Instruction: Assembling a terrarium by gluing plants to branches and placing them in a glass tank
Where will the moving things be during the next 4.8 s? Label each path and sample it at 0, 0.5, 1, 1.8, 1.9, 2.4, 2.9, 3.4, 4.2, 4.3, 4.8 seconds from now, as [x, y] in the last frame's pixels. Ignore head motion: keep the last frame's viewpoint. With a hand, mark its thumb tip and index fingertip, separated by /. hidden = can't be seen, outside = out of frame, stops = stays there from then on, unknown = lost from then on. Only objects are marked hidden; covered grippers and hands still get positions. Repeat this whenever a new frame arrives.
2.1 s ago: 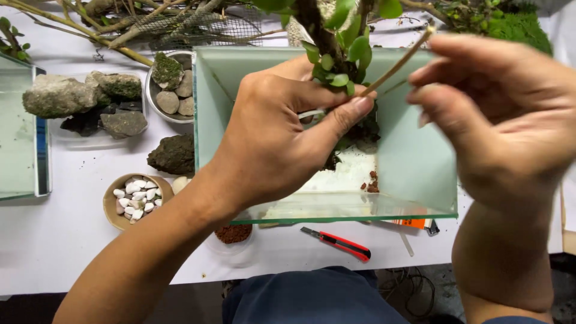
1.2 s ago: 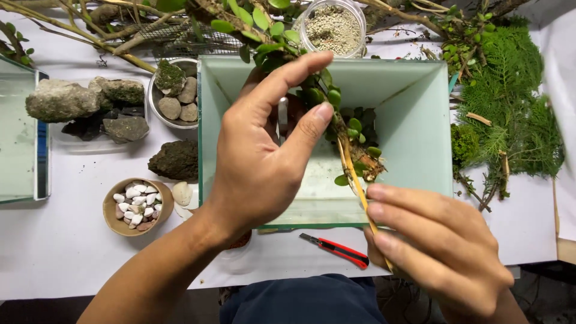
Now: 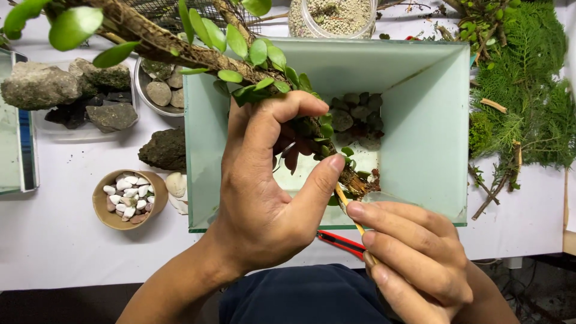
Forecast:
forked branch with round-leaved vine: [243, 72] [233, 72] [232, 75] [230, 78] [231, 78] [232, 82] [222, 89] [218, 93] [225, 91] stops
thin yellowish stick: [357, 225] [355, 225] [354, 225] [357, 222] [360, 221] [361, 224] [366, 224] [366, 216] [359, 223] [358, 223] [347, 235]
left hand: [332, 158]/[321, 113] [326, 154]/[311, 99] [327, 159]/[311, 97] [329, 161]/[309, 96] [332, 171]/[310, 94] [335, 176]/[316, 103] [332, 161]/[307, 78] [323, 149]/[303, 71] [328, 161]/[318, 91] [327, 159]/[317, 91] [328, 160]/[319, 99]
right hand: [369, 256]/[383, 271] [370, 261]/[373, 254] [359, 254]/[364, 251] [360, 256]/[371, 238] [361, 258]/[373, 238] [364, 260]/[373, 240] [376, 258]/[378, 279] [373, 251]/[380, 269] [363, 250]/[368, 267] [359, 249]/[364, 267] [393, 215]/[395, 174]

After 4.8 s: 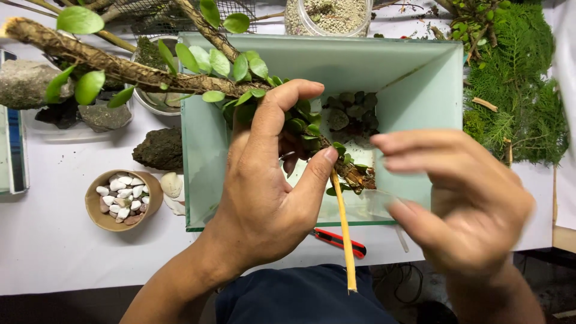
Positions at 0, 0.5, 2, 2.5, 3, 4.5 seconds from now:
forked branch with round-leaved vine: [225, 87] [243, 90] [271, 86] [319, 76] [319, 68] [356, 68]
thin yellowish stick: [346, 229] [365, 235] [384, 245] [404, 220] [392, 211] [386, 204]
metal tweezers: hidden hidden hidden [271, 144] [280, 141] [316, 141]
left hand: [326, 156]/[317, 95] [332, 162]/[330, 96] [346, 161]/[296, 99] [289, 157]/[280, 67] [210, 142]/[172, 110] [277, 150]/[252, 150]
right hand: [390, 209]/[392, 169] [341, 184]/[345, 150] [353, 178]/[366, 138] [364, 161]/[386, 125] [360, 154]/[384, 121] [370, 141]/[402, 115]

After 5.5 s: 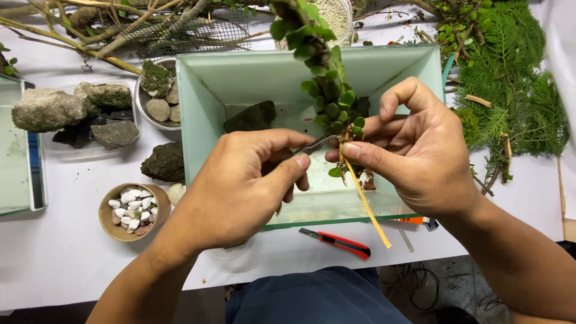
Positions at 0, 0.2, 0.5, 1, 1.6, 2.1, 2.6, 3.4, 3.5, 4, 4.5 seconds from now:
forked branch with round-leaved vine: [326, 76] [325, 76] [320, 79] [313, 83] [298, 98] [291, 105] [293, 110] [297, 116] [298, 115] [294, 114] [290, 113]
thin yellowish stick: [365, 202] [362, 204] [362, 207] [356, 208] [340, 234] [322, 245] [318, 246] stops
metal tweezers: [306, 149] [312, 150] [310, 154] [296, 162] [301, 178] [285, 184] [290, 185] [292, 185] [293, 183] [291, 185] [273, 187]
left hand: [306, 158]/[325, 153] [318, 159]/[325, 171] [318, 160]/[318, 174] [318, 158]/[297, 189] [309, 181]/[263, 199] [301, 188]/[254, 207] [299, 191]/[264, 215] [297, 188]/[283, 222] [298, 186]/[274, 220] [297, 188]/[270, 219] [295, 191]/[242, 199]
right hand: [348, 149]/[385, 120] [347, 152]/[387, 123] [346, 159]/[385, 131] [339, 159]/[380, 147] [326, 190]/[368, 177] [325, 199]/[369, 186] [328, 195]/[368, 189] [360, 249]/[359, 237] [357, 242]/[361, 236] [375, 160]/[370, 136] [324, 121]/[318, 114]

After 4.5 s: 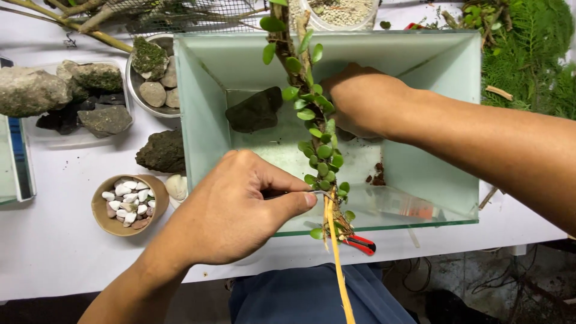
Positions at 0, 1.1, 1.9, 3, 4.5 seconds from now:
small white glue bottle: hidden [407, 184] [394, 172] [390, 172] [384, 172]
left hand: [312, 196]/[255, 207] [311, 195]/[260, 212] [313, 193]/[273, 221] [314, 194]/[265, 216] [314, 194]/[262, 212]
right hand: [339, 112]/[332, 103] [398, 193]/[413, 178] [394, 187]/[404, 148] [391, 184]/[389, 159] [385, 187]/[397, 161]

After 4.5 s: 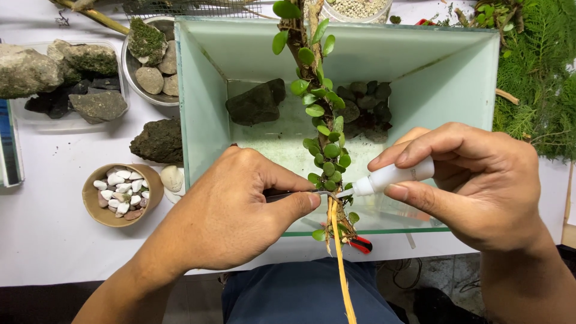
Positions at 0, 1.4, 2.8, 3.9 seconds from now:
thin yellowish stick: [340, 261] [341, 261] [323, 259] [324, 259]
right hand: [391, 192]/[405, 166] [397, 193]/[412, 171] [388, 185]/[405, 172] [388, 184]/[422, 168]

